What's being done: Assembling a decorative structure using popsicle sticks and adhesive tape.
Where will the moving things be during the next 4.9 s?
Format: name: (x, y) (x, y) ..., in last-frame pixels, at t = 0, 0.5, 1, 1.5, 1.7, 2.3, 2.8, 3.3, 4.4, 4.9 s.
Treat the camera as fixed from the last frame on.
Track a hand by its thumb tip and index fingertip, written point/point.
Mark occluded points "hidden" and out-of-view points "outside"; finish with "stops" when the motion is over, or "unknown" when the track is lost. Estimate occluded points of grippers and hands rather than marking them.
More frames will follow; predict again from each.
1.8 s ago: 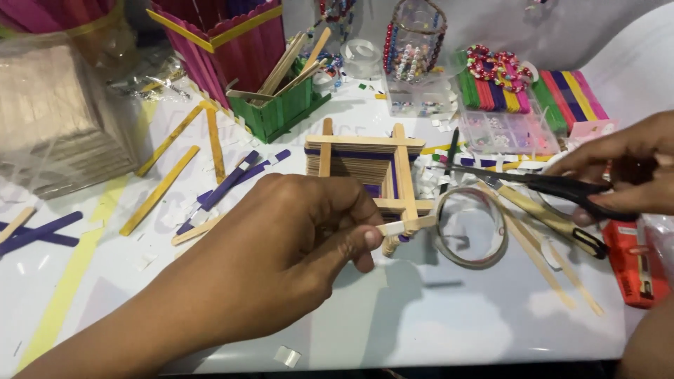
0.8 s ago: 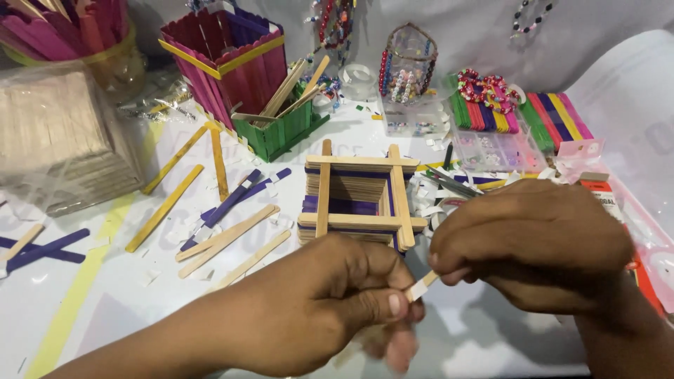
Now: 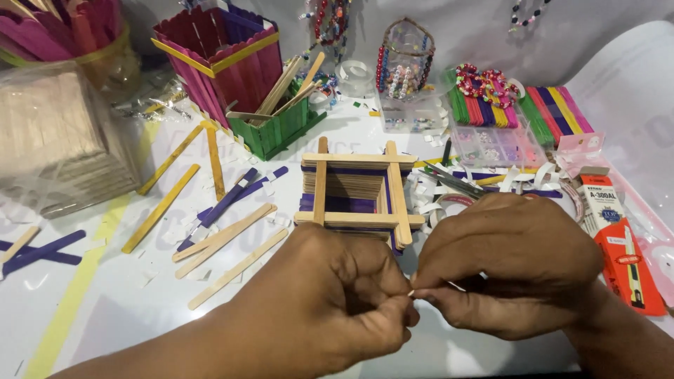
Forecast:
plain wooden popsicle stick: (412, 294) (396, 284) (408, 279) (407, 275) (409, 274) (406, 336) (426, 344) (413, 325) (419, 319) (441, 258)
left hand: (409, 315)/(398, 324) (401, 300)/(392, 306) (418, 289)/(404, 312) (389, 294)/(408, 287) (393, 283)/(402, 285) (416, 311)/(416, 325) (426, 336)/(431, 340) (410, 300)/(407, 298) (374, 291)/(366, 313) (384, 302)/(383, 313)
right hand: (421, 295)/(424, 289) (407, 278)/(408, 270) (411, 275)/(430, 280) (425, 254)/(436, 258) (422, 260)/(433, 262) (427, 290)/(438, 293) (438, 319)/(433, 310) (431, 271)/(423, 262) (475, 265)/(474, 258) (483, 236)/(481, 220)

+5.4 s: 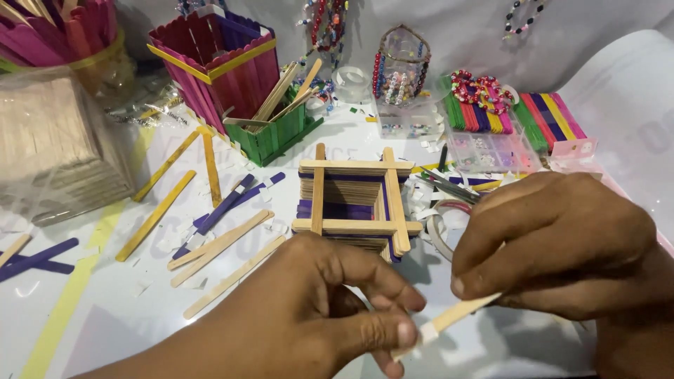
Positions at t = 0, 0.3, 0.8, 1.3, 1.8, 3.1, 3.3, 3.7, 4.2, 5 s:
plain wooden popsicle stick: (442, 321) (429, 328) (413, 296) (397, 273) (405, 268) (413, 312) (450, 284) (428, 205) (417, 207) (431, 218)
left hand: (420, 333)/(419, 325) (419, 344)/(417, 348) (399, 300)/(417, 288) (410, 291)/(396, 261) (403, 289)/(392, 279) (399, 319)/(410, 328) (414, 332)/(410, 329) (409, 275)/(400, 266) (411, 275)/(403, 269) (416, 285)/(415, 272)
right hand: (489, 295)/(465, 294) (469, 297)/(442, 291) (440, 295)/(430, 285) (420, 266)/(415, 268) (412, 273)/(416, 265) (426, 311)/(418, 297) (466, 321)/(446, 196) (427, 251)/(419, 251) (415, 272)/(427, 271) (428, 286)/(425, 280)

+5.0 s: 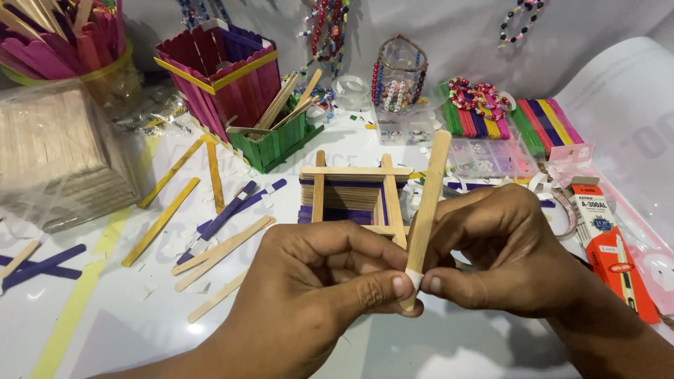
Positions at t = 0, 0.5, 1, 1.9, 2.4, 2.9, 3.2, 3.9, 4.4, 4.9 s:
plain wooden popsicle stick: (425, 219) (408, 211) (415, 196) (458, 209) (405, 171) (408, 193) (396, 209) (366, 197) (363, 206) (354, 225)
left hand: (412, 283)/(411, 272) (400, 271)/(395, 230) (404, 280)/(416, 252) (391, 283)/(397, 259) (365, 240)/(358, 224) (345, 246)/(350, 229) (317, 226)/(334, 219) (298, 218)/(309, 213) (291, 214)/(297, 205) (272, 228)/(273, 253)
right hand: (423, 284)/(421, 280) (411, 269)/(419, 272) (412, 255)/(418, 260) (411, 272)/(415, 268) (478, 222)/(461, 229) (483, 174)/(470, 143) (456, 198)/(456, 177) (427, 199)/(436, 182) (422, 212)/(424, 203) (416, 231)/(414, 223)

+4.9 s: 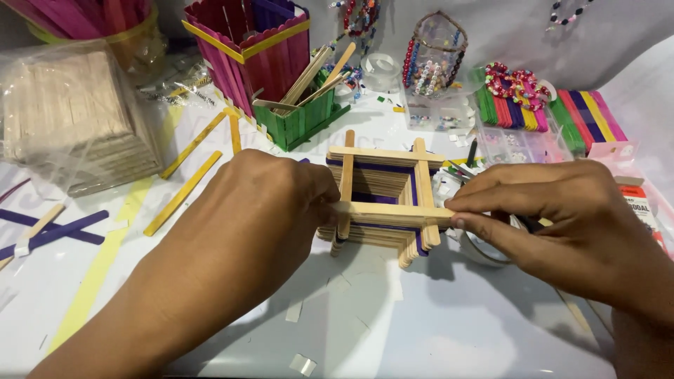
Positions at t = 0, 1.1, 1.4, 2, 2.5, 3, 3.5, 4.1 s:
plain wooden popsicle stick: (390, 212) (388, 212) (388, 213) (398, 242) (398, 243) (396, 244) (387, 246) (398, 245)
square plain and purple popsicle stick structure: (381, 199) (381, 199) (383, 199) (393, 217) stops
left hand: (301, 209)/(302, 235) (294, 210)/(296, 228) (293, 215)/(308, 221) (338, 257)/(318, 258) (337, 256)/(312, 257) (338, 263)/(328, 252) (340, 259)/(321, 253) (349, 263)/(331, 260)
right hand: (456, 223)/(455, 214) (446, 226)/(439, 218) (448, 222)/(447, 217) (457, 246)/(463, 242) (461, 243)/(455, 238) (460, 247)/(455, 242) (483, 244)/(459, 229) (472, 244)/(458, 234)

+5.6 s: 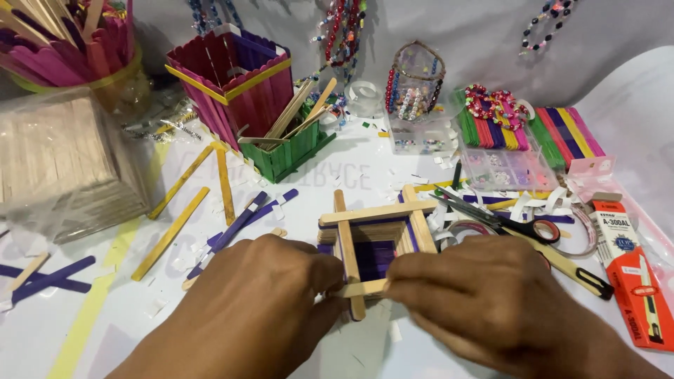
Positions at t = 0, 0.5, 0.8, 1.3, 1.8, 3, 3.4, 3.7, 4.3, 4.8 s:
plain wooden popsicle stick: (379, 285) (380, 282) (391, 279) (392, 282) (389, 282) (421, 229) (412, 249) stops
square plain and purple popsicle stick structure: (379, 254) (379, 254) (379, 254) (379, 254) (379, 254) (394, 261) (383, 269) stops
plain wooden popsicle stick: (234, 259) (234, 259) (234, 259) (234, 259) (234, 259) (234, 259) (234, 259) (234, 259) (245, 227) (354, 230)
left hand: (349, 305)/(310, 303) (345, 305)/(309, 303) (347, 310)/(309, 305) (348, 305)/(320, 309) (343, 303)/(318, 306) (335, 274)/(334, 272) (220, 178)/(254, 120) (252, 261)/(230, 246) (241, 234)/(221, 241) (350, 241)/(345, 230)
right hand: (405, 309)/(387, 291) (419, 292)/(412, 287) (468, 278)/(450, 248) (452, 289)/(450, 276) (406, 292)/(405, 288) (478, 271)/(461, 256) (483, 234)/(486, 229) (489, 195)/(495, 187) (467, 219)/(473, 214) (402, 248)/(367, 236)

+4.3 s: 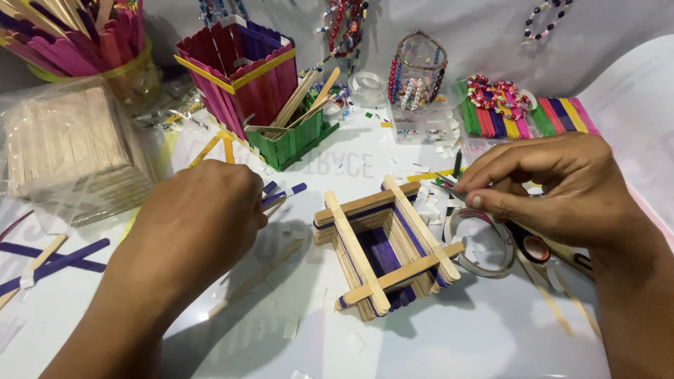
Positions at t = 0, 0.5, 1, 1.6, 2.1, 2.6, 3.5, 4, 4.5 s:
square plain and purple popsicle stick structure: (383, 248) (383, 248) (383, 248) (372, 244) stops
plain wooden popsicle stick: (253, 213) (359, 209) (371, 214) (374, 177) (365, 192) (368, 185) (370, 190) (368, 189) (372, 185)
left hand: (250, 216)/(230, 223) (352, 216)/(348, 205) (371, 225)/(349, 179) (323, 234)/(303, 187) (312, 211)/(321, 196) (309, 199)/(316, 217) (313, 198)/(305, 208) (314, 198)/(302, 210) (313, 197)/(307, 213)
right hand: (466, 201)/(471, 195) (400, 218)/(368, 209) (427, 209)/(427, 217) (433, 171)/(430, 156) (418, 190)/(413, 170) (420, 183)/(417, 166) (415, 194)/(415, 187) (417, 193)/(412, 185) (423, 185)/(411, 163)

